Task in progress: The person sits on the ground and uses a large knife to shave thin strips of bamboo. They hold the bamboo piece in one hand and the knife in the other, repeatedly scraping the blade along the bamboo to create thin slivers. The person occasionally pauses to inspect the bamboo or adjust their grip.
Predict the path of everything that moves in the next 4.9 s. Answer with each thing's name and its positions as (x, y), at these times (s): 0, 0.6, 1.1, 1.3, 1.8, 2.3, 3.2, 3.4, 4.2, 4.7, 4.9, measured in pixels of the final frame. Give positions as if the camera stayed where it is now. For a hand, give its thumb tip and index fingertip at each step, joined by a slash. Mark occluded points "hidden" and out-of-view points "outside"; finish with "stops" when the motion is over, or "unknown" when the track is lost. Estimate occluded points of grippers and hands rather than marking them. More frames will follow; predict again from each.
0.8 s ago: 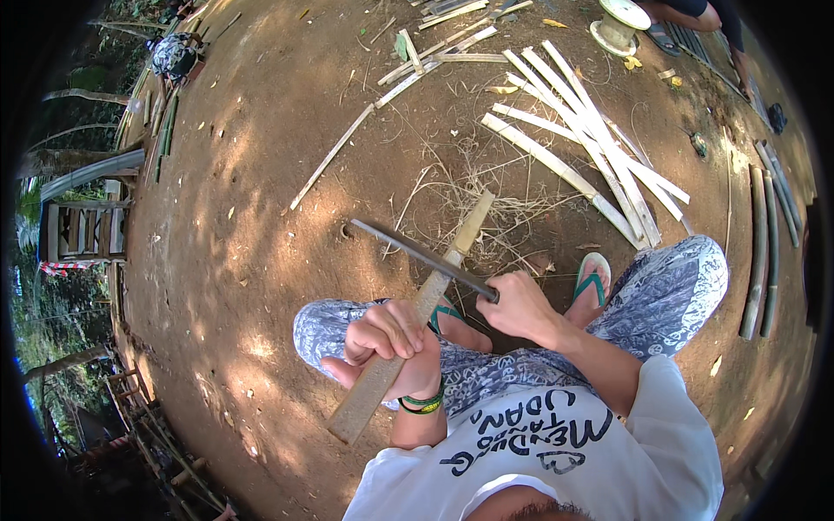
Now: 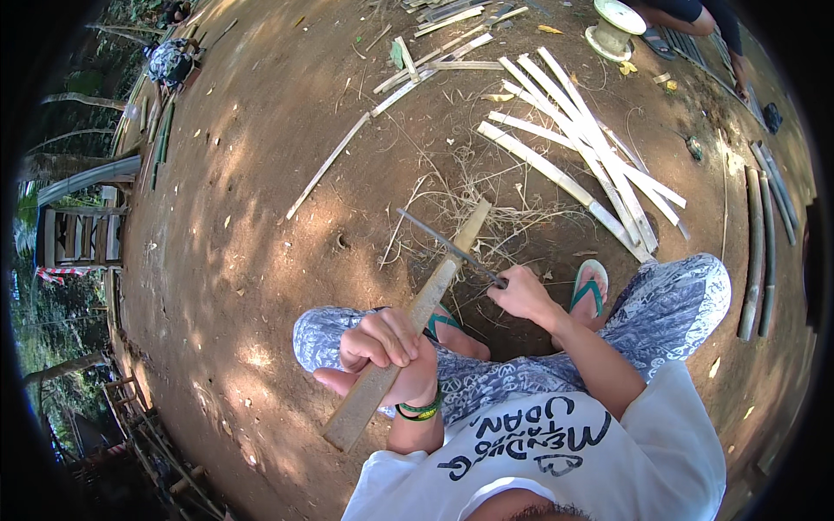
flat bamboo slat: (424, 306) (437, 321) (445, 326) (440, 322) (434, 320) (433, 320) (427, 313) (427, 313) (398, 310) (399, 309) (390, 304)
large dark-bladed knife: (456, 250) (467, 254) (437, 296) (457, 252) (451, 259) (455, 256) (442, 274) (467, 239) (443, 269) (480, 230) (476, 239)
left hand: (309, 377)/(384, 367) (343, 381)/(417, 379) (355, 389)/(435, 387) (348, 387)/(426, 384) (334, 380)/(406, 382) (340, 381)/(413, 381) (333, 388)/(407, 390) (331, 389)/(403, 392) (302, 361)/(359, 371) (308, 369)/(366, 376) (300, 367)/(355, 375)
right hand: (492, 293)/(498, 291) (504, 302)/(511, 300) (497, 323)/(503, 319) (500, 303)/(507, 300) (489, 302)/(495, 299) (494, 298)/(502, 296) (490, 297)/(497, 293) (502, 279)/(510, 278) (482, 293)/(490, 287) (502, 269)/(512, 271) (499, 272)/(509, 273)

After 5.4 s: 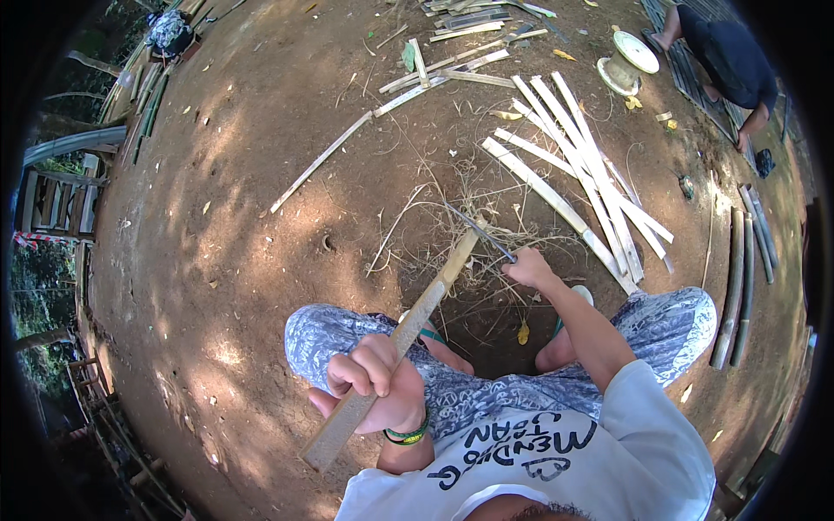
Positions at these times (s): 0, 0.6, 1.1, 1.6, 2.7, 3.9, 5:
flat bamboo slat: (409, 328) (412, 322) (417, 319) (424, 327) (435, 327) (411, 295) (412, 315)
large dark-bladed knife: (485, 236) (479, 239) (498, 231) (468, 232) (469, 246) (493, 240) (506, 254)
left hand: (303, 394)/(369, 396) (294, 377)/(354, 383) (287, 366)/(357, 370) (289, 386)/(364, 379) (287, 455)/(366, 396) (238, 411)/(316, 370) (240, 373)/(316, 375)
right hand: (506, 273)/(514, 270) (507, 271)/(515, 268) (516, 261)/(520, 265) (499, 260)/(503, 258) (484, 293)/(494, 295) (500, 278)/(507, 280) (500, 283)/(505, 293)

